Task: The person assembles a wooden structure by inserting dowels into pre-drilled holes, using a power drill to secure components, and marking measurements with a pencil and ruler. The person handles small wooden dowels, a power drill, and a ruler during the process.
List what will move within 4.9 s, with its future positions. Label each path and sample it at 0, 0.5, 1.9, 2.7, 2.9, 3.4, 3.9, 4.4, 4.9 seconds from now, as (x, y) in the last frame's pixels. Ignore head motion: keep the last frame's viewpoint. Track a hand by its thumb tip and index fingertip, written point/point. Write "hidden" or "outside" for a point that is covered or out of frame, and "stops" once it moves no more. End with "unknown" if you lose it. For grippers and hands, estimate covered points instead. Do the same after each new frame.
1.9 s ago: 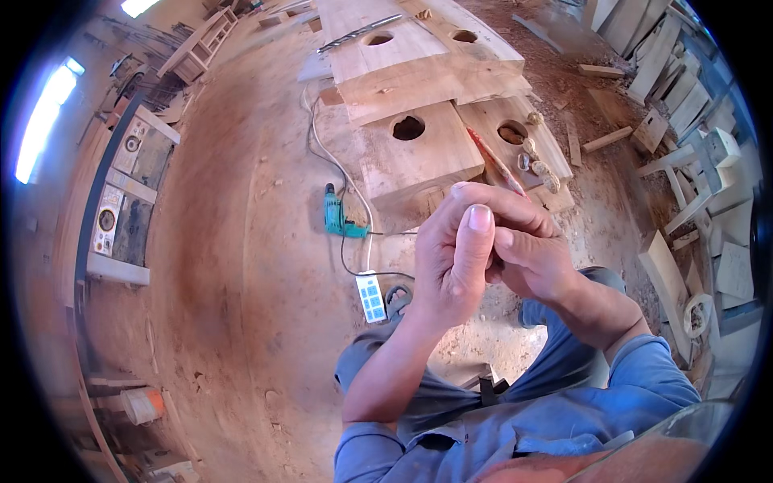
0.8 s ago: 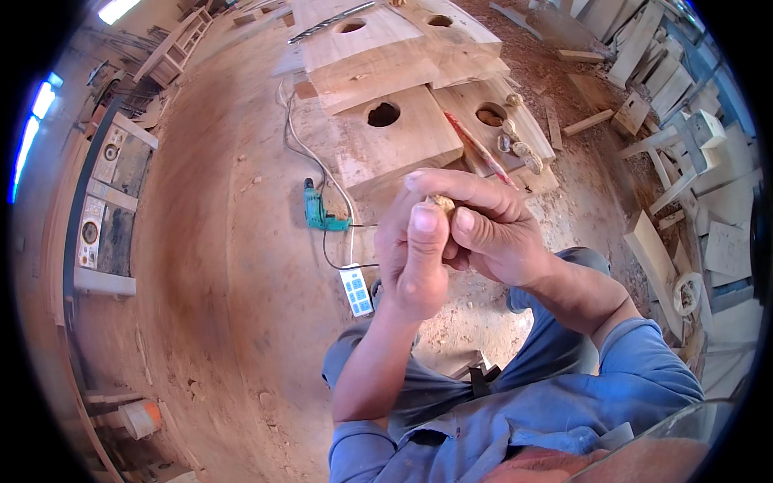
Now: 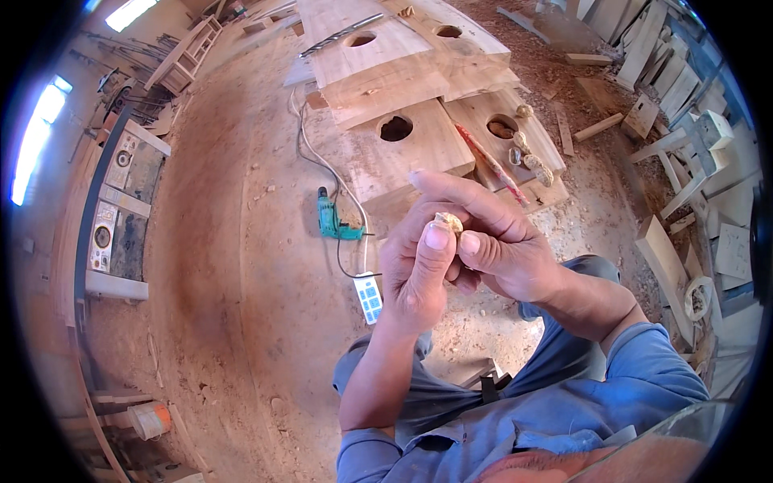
peanut in shell: (448, 222) (438, 241) (431, 211) (553, 171) (575, 162) (568, 193) (527, 236) (502, 249) (476, 262)
left hand: (429, 225)/(466, 230) (447, 239)/(450, 237) (407, 228)/(441, 197) (452, 245)/(458, 185) (512, 388)/(549, 358) (527, 328)/(536, 293) (519, 254)/(512, 232) (530, 254)/(528, 232) (470, 217)/(459, 194)
right hand: (478, 245)/(421, 179) (456, 272)/(407, 192) (455, 194)/(419, 196) (557, 187)/(530, 135) (579, 174)/(556, 134) (583, 218)/(553, 137) (551, 236)/(502, 196) (530, 226)/(501, 247) (490, 273)/(476, 259)

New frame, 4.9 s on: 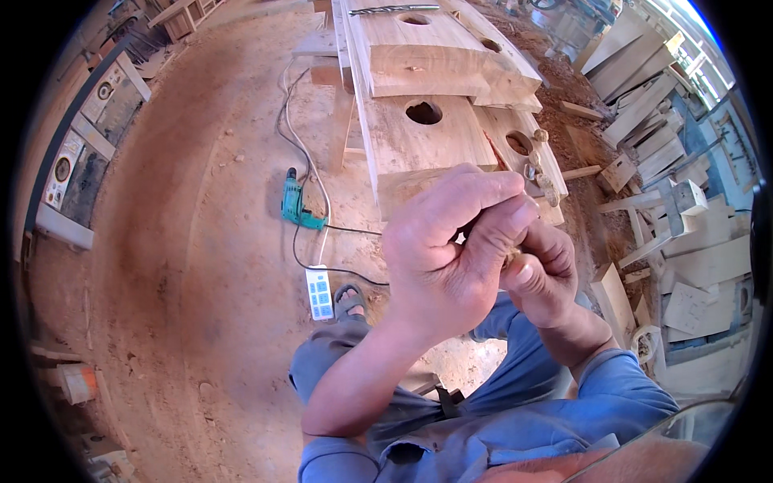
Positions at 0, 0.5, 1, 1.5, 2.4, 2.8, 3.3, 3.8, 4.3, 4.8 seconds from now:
peanut in shell: (512, 256) (521, 251) (546, 228) (566, 211) hidden hidden hidden hidden hidden hidden
large peanut in shell: (547, 188) (547, 188) (547, 188) (547, 188) (547, 188) (547, 188) (543, 183) (577, 172) (562, 206) (562, 204)
left hand: (521, 208)/(517, 183) (528, 216)/(522, 191) (519, 240)/(543, 193) (536, 240)/(541, 179) (520, 239)/(525, 198) (612, 352)/(616, 351) (584, 407)/(643, 348) (594, 318)/(597, 210) (552, 241)/(540, 178) (547, 236)/(555, 193)
right hand: (524, 269)/(497, 257) (499, 281)/(498, 247) (551, 256)/(514, 240) (577, 221)/(542, 233) (591, 235)/(592, 188) (566, 197)/(569, 168) (547, 200)/(542, 174) (576, 189)/(576, 163) (566, 213)/(574, 183) (568, 213)/(565, 178)

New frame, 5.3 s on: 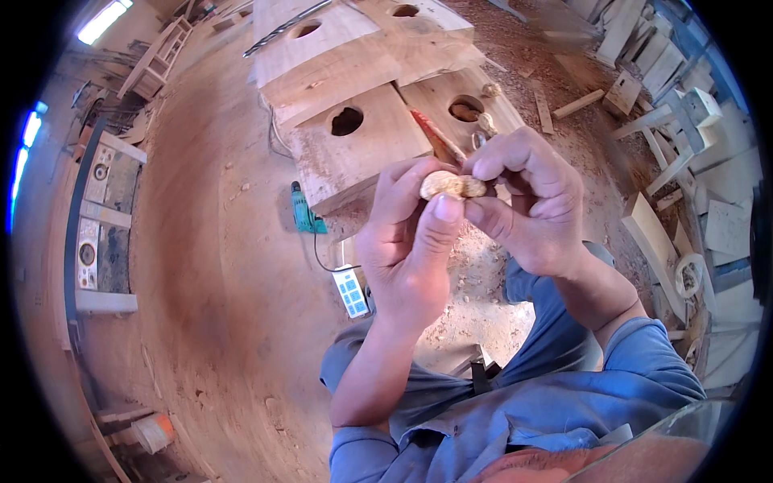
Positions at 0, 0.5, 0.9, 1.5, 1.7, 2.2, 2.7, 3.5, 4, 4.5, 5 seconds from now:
large peanut in shell: (452, 186) (442, 256) (438, 248) (425, 227) (413, 218) (417, 241) (439, 204) (457, 156) (454, 160) (451, 151) (527, 124)
left hand: (453, 202)/(444, 162) (428, 292)/(450, 181) (436, 271)/(450, 194) (425, 232)/(445, 209) (404, 234)/(432, 185) (426, 260)/(394, 174) (443, 222)/(403, 154) (456, 194)/(403, 146) (444, 182)/(412, 135) (440, 180)/(425, 142) (537, 435)/(615, 341)
right hand: (468, 209)/(482, 176) (472, 262)/(440, 264) (466, 259)/(430, 276) (457, 236)/(437, 260) (442, 225)/(433, 257) (439, 247)/(423, 244) (455, 174)/(438, 218) (469, 157)/(485, 171) (464, 161)/(496, 173) (463, 157)/(488, 162) (556, 98)/(531, 147)

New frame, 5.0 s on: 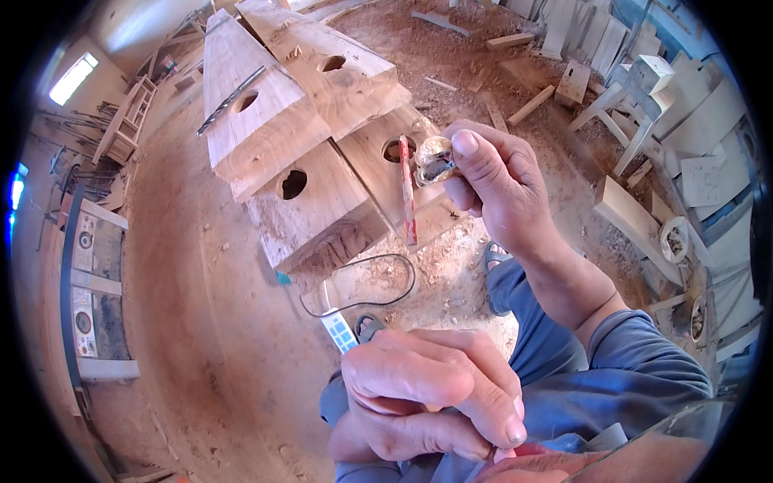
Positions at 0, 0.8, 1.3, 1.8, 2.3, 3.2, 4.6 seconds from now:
large peanut in shell: (435, 161) (401, 219) (402, 206) (375, 221) (384, 221) (453, 90) hidden
left hand: (476, 444)/(488, 363) (410, 240)/(387, 186) (407, 228)/(399, 192) (370, 223)/(383, 205) (386, 225)/(390, 201) (420, 273)/(416, 212) (414, 227)/(355, 167)
right hand: (456, 129)/(447, 179) (421, 200)/(410, 238) (419, 171)/(404, 227) (398, 214)/(414, 243) (416, 176)/(410, 225) (463, 125)/(479, 113) (438, 166)/(428, 161)

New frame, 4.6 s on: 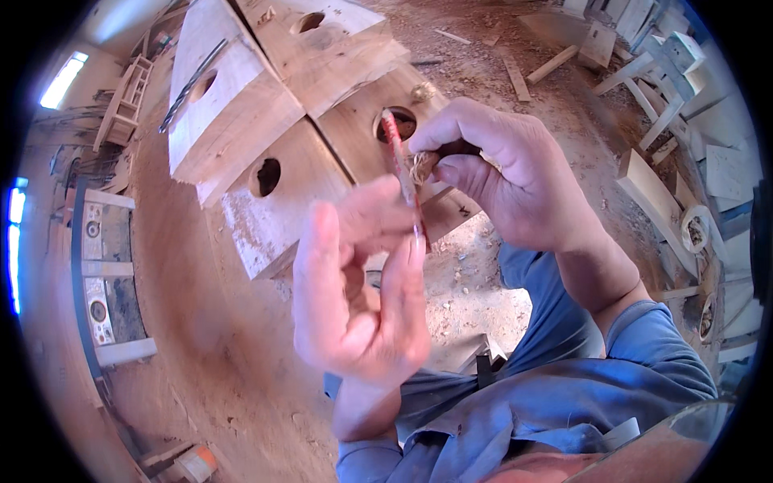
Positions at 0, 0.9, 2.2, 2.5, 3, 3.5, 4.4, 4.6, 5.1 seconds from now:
peanut in shell: (422, 167) (358, 203) (370, 189) (389, 176) (406, 180) hidden hidden hidden hidden
red carpenter pencil: (402, 173) (402, 173) (402, 173) (402, 173) (402, 173) (402, 173) (405, 162) (376, 162) (289, 183)
left hand: (409, 242)/(315, 181) (360, 222)/(250, 189) (382, 220)/(313, 183) (394, 209)/(342, 170) (417, 215)/(377, 162) (475, 425)/(397, 227) (454, 239)/(455, 202) (432, 238)/(428, 196) (271, 278)/(262, 237)
right hand: (444, 153)/(430, 148) (385, 199)/(376, 186) (389, 177)/(384, 182) (408, 169)/(406, 162) (437, 168)/(425, 160) (520, 73)/(525, 46) (465, 127)/(461, 113) (476, 122)/(469, 107) (460, 119)/(430, 111)

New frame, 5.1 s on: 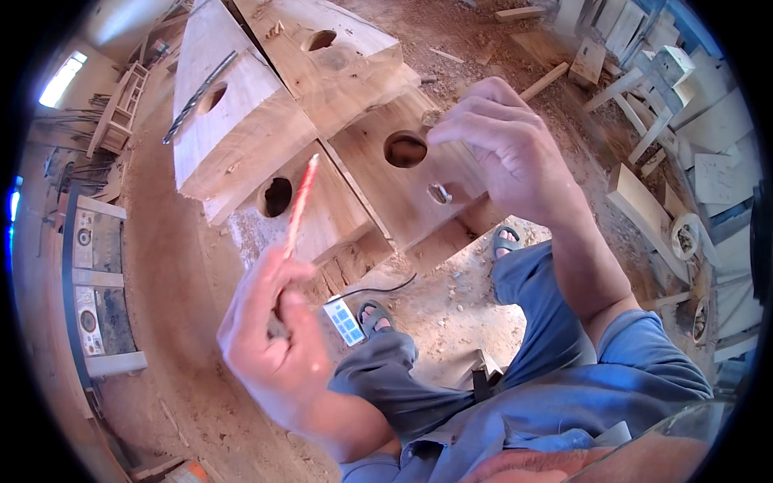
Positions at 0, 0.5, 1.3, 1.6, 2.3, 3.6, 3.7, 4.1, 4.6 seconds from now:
small peanut in shell: (431, 117) (428, 116) (378, 219) (368, 240) (378, 292) (383, 284) (384, 287) hidden hidden
red carpenter pencil: (302, 205) (270, 229) (273, 235) stops
left hand: (282, 300)/(273, 259) (260, 289)/(220, 243) (385, 247)/(332, 207) (371, 256)/(320, 226) (398, 301)/(397, 250) (400, 310)/(408, 239) (430, 293)/(397, 235) (392, 296)/(385, 277) (414, 336)/(419, 318)
right hand: (466, 145)/(439, 137) (450, 117)/(427, 100) (395, 229)/(379, 207) (385, 241)/(375, 232) (407, 270)/(389, 307) (404, 310)/(383, 309) (407, 305)/(382, 299) (414, 293)/(398, 309) (443, 314)/(423, 320)

